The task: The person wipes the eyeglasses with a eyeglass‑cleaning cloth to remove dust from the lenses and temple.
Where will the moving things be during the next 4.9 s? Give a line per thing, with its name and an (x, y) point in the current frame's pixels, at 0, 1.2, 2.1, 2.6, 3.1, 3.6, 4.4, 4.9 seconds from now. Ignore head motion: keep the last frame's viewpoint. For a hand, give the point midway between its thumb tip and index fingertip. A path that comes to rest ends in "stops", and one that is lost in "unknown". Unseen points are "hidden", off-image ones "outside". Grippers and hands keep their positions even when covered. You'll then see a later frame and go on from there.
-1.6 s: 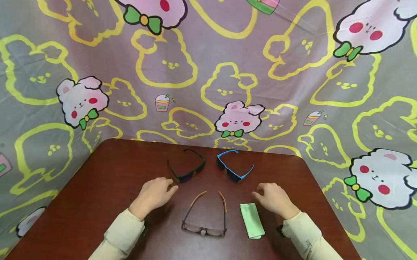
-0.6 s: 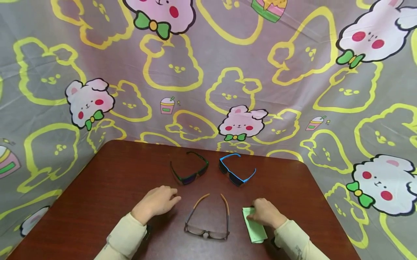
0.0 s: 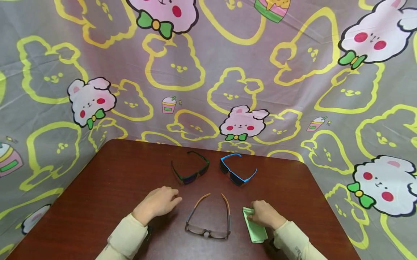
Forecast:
clear-lens eyeglasses with orange temples: (207, 233) (207, 233) (207, 233) (208, 233) (211, 231) (217, 217) (219, 194) (218, 185)
light green cleaning cloth: (255, 225) (256, 210) (258, 203) (256, 205) (255, 205) (255, 204) (253, 197) (253, 188)
left hand: (180, 198) (184, 206) (188, 222) (188, 227) (192, 226) (198, 213) (199, 195) (197, 191)
right hand: (250, 218) (257, 204) (259, 196) (257, 199) (256, 199) (255, 197) (255, 191) (257, 184)

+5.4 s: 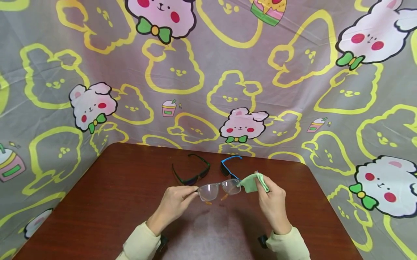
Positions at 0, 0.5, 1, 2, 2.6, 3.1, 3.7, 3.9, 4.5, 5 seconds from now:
light green cleaning cloth: (254, 183) (245, 185) (236, 183) (236, 185) (232, 187) (230, 191) (234, 188) (232, 187) (224, 191) (221, 193)
right hand: (256, 177) (244, 181) (236, 189) (237, 189) (230, 191) (228, 195) (233, 192) (231, 191) (221, 195) (217, 197)

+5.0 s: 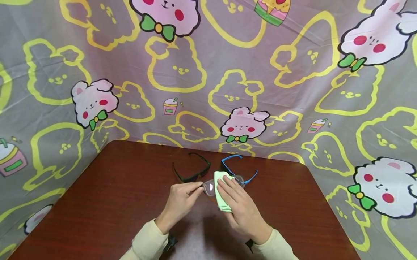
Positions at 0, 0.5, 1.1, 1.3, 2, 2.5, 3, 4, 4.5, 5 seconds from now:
light green cleaning cloth: (222, 191) (222, 194) (224, 195) (224, 194) (220, 195) (217, 199) (226, 204) (249, 195) (250, 187) (247, 188)
right hand: (219, 196) (219, 198) (220, 198) (222, 197) (216, 200) (215, 203) (227, 209) (251, 196) (252, 186) (247, 186)

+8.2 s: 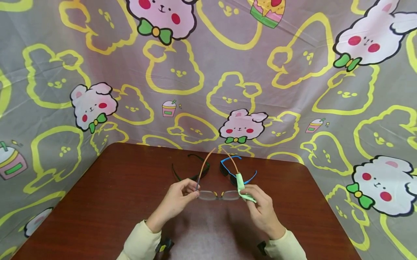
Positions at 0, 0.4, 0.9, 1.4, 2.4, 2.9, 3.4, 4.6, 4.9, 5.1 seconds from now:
clear-lens eyeglasses with orange temples: (220, 196) (220, 196) (219, 194) (218, 193) (215, 188) (213, 188) (217, 189) stops
light green cleaning cloth: (243, 189) (243, 189) (243, 189) (242, 187) (246, 190) (240, 193) (230, 195) (228, 192) stops
right hand: (244, 195) (244, 195) (245, 195) (245, 193) (245, 190) (240, 191) (231, 198) (228, 196) stops

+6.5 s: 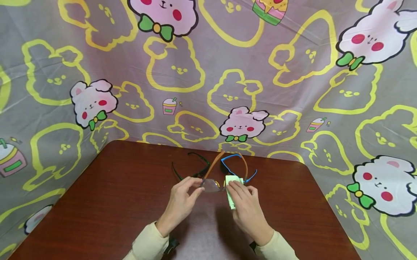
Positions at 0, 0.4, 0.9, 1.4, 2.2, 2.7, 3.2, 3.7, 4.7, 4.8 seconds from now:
light green cleaning cloth: (233, 190) (233, 189) (231, 194) (225, 192) (225, 190) (220, 192) stops
right hand: (233, 195) (233, 194) (235, 195) (228, 192) (229, 189) (223, 195) (222, 198) (220, 198) stops

